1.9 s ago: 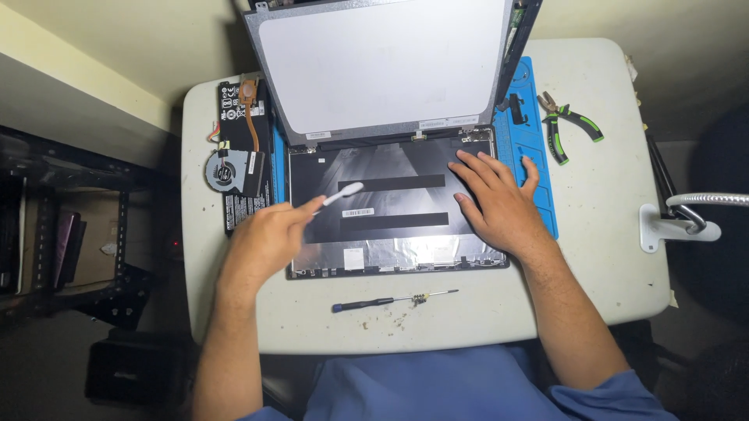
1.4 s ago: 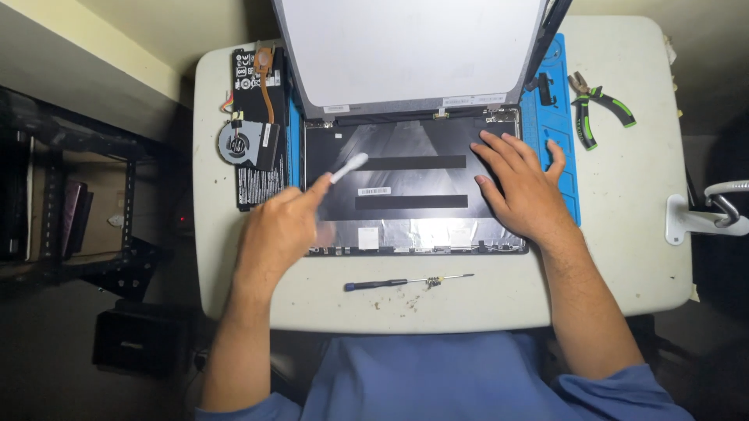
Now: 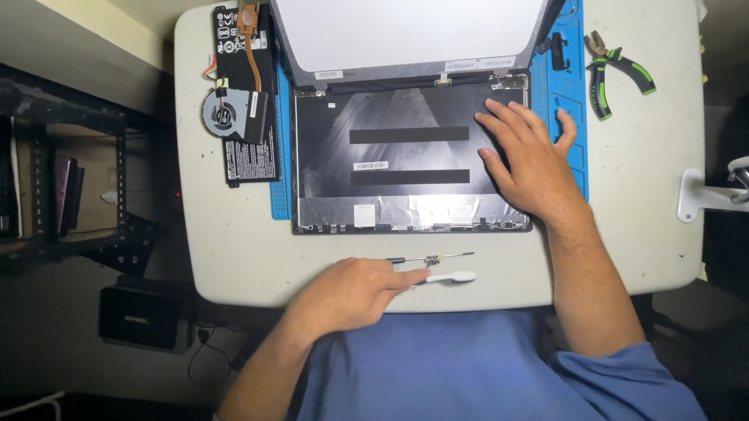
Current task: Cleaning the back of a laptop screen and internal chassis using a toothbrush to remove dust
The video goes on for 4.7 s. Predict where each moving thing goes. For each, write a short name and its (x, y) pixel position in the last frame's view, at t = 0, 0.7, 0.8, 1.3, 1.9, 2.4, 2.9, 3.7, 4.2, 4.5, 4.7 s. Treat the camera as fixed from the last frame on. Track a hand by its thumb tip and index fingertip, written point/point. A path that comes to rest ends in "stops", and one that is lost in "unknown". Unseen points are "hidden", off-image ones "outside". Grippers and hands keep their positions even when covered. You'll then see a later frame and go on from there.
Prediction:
white and black toothbrush: (431, 278) (444, 246) (449, 251) (379, 116) (486, 87) (505, 84) (509, 92) (506, 128) (507, 173) (507, 181) (507, 221)
left hand: (391, 276)/(417, 268) (403, 257)/(431, 247) (411, 252)/(437, 244) (347, 142)/(375, 122) (448, 107)/(476, 90) (464, 111)/(492, 90) (478, 125)/(496, 95) (469, 154)/(492, 133) (469, 195)/(494, 182) (468, 203)/(493, 189) (472, 220)/(493, 214)
right hand: (481, 152)/(477, 121) (482, 153)/(479, 120) (482, 153)/(480, 120) (484, 151)/(481, 120) (531, 127)/(539, 106) (544, 126)/(553, 106) (538, 127)/(551, 108) (570, 122)/(574, 106) (565, 117)/(571, 106) (543, 119)/(563, 106) (526, 133)/(553, 107)

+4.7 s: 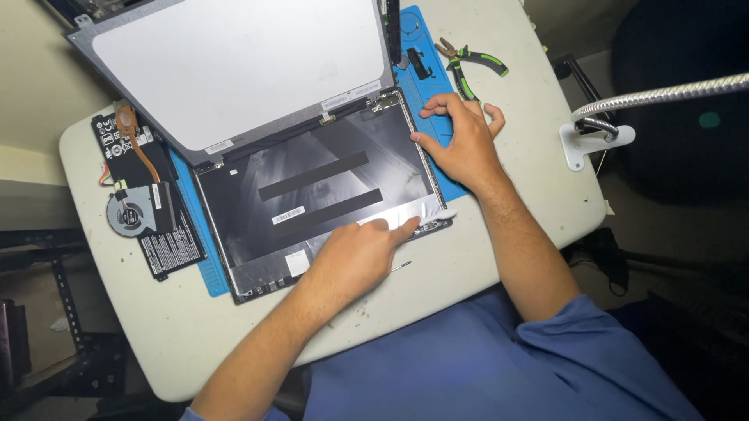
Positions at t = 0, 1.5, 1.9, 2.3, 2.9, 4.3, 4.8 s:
white and black toothbrush: (421, 222) (273, 282) (231, 326) (189, 280) (226, 271) (193, 291) (205, 278)
laptop LCD screen panel: (246, 66) (246, 66) (246, 66) (246, 66) (247, 54) (320, 192) (325, 190)
left hand: (388, 233)/(410, 220) (244, 316)/(261, 284) (207, 357)/(215, 329) (186, 317)/(189, 288) (217, 294)/(210, 274) (202, 303)/(189, 287) (210, 288)/(198, 275)
right hand: (417, 136)/(429, 108) (397, 147)/(399, 129) (373, 179)/(368, 153) (373, 178)/(369, 150) (259, 38)/outside (355, 235)/(345, 243) (349, 242)/(345, 241)

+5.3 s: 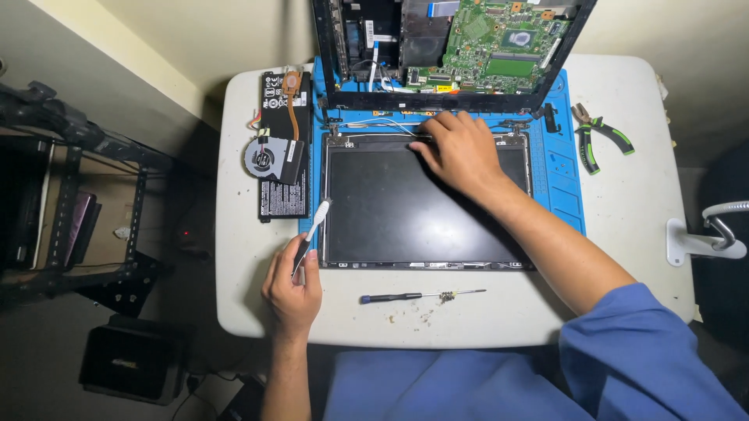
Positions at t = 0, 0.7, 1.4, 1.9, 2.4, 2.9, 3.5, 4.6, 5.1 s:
white and black toothbrush: (309, 236) (311, 234) (322, 229) (356, 155) (448, 149) (350, 163) (447, 140) (499, 135) (499, 133)
thin white antenna cable: (393, 122) (384, 97) (389, 115) stops
left hand: (311, 249)/(305, 234) (311, 251)/(304, 234) (313, 248)/(314, 230) (339, 182)/(355, 161) (417, 167)/(441, 150) (326, 181)/(349, 168) (418, 149)/(441, 143) (469, 138)/(494, 132) (467, 132)/(492, 132)
right hand: (419, 147)/(426, 133) (424, 88)/(420, 84) (434, 116)/(429, 76) (504, 157)/(522, 151) (499, 164)/(523, 151) (498, 164)/(522, 150) (499, 164)/(527, 143) (509, 164)/(544, 139) (507, 165)/(540, 141)

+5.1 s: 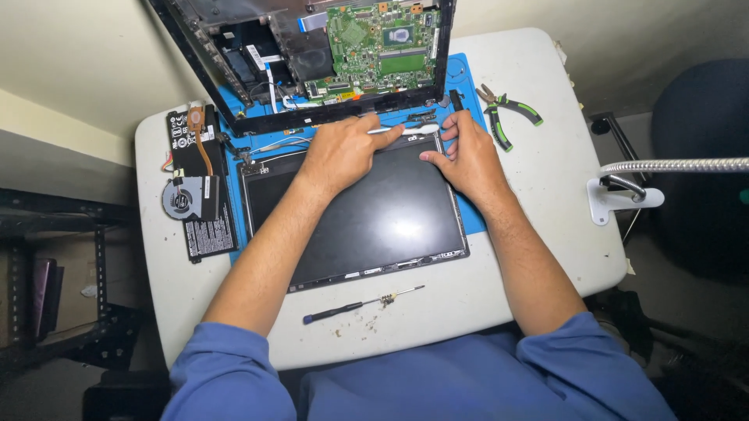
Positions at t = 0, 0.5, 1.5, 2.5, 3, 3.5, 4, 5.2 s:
white and black toothbrush: (404, 132) (402, 131) (207, 188) (212, 181) (214, 192) (202, 193) (209, 298) (194, 169)
left hand: (372, 137)/(397, 131) (368, 138)/(395, 133) (207, 196)/(212, 185) (200, 184)/(204, 179) (198, 192)/(202, 188) (198, 203)/(200, 199) (194, 304)/(206, 295) (191, 179)/(194, 174)
right hand: (423, 160)/(447, 131) (423, 159)/(446, 132) (398, 181)/(404, 156) (361, 222)/(353, 184) stops

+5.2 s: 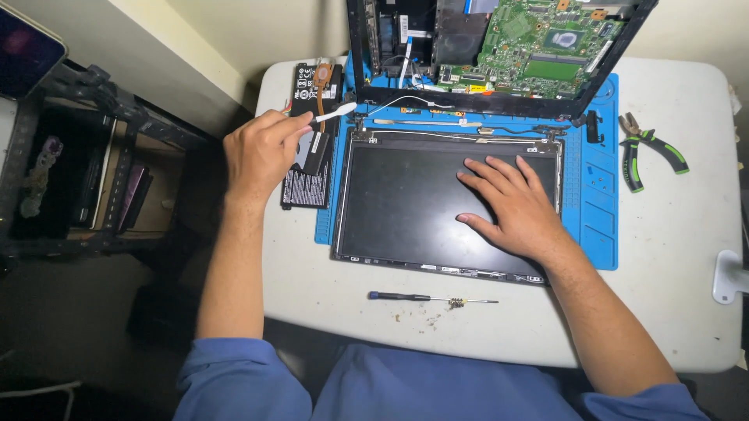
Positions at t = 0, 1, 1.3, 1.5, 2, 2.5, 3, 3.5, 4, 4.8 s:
white and black toothbrush: (317, 119) (334, 66) (326, 52) (329, 52) (338, 72) (340, 74) (341, 76) (339, 72) (317, 30) (323, 38)
left hand: (311, 127)/(315, 124) (312, 58)/(319, 59) (313, 49)/(316, 54) (311, 39)/(320, 41) (321, 51)/(329, 55) (317, 62)/(325, 65) (322, 53)/(329, 60) (322, 53)/(329, 57) (305, 14)/(312, 31) (302, 24)/(309, 31)

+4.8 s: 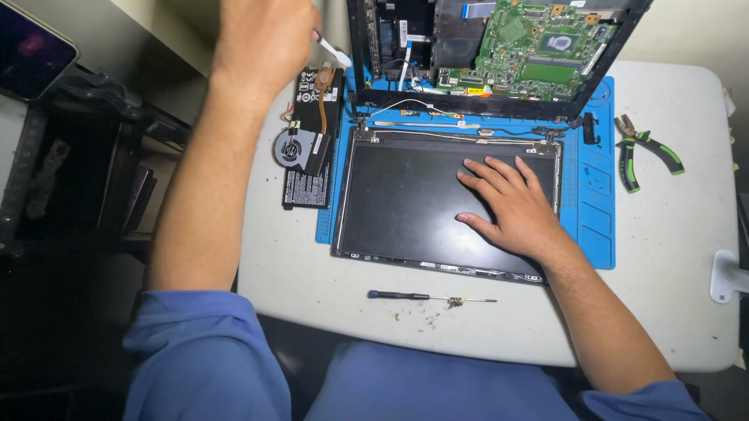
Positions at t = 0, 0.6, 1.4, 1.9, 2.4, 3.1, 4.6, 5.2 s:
white and black toothbrush: (322, 42) (339, 91) (525, 134) (539, 130) (512, 159) (430, 163) (335, 219) (343, 226)
left hand: (302, 29)/(309, 35) (335, 76)/(332, 74) (503, 134)/(510, 132) (512, 131)/(521, 133) (495, 169)/(494, 172) (419, 186)/(429, 178) (343, 241)/(326, 233) (342, 244)/(334, 231)
right hand: (460, 216)/(459, 174) (459, 216)/(459, 174) (457, 219)/(463, 182) (459, 219)/(459, 180) (556, 165)/(556, 174) (535, 167)/(539, 150) (526, 264)/(557, 235) (529, 278)/(557, 249)

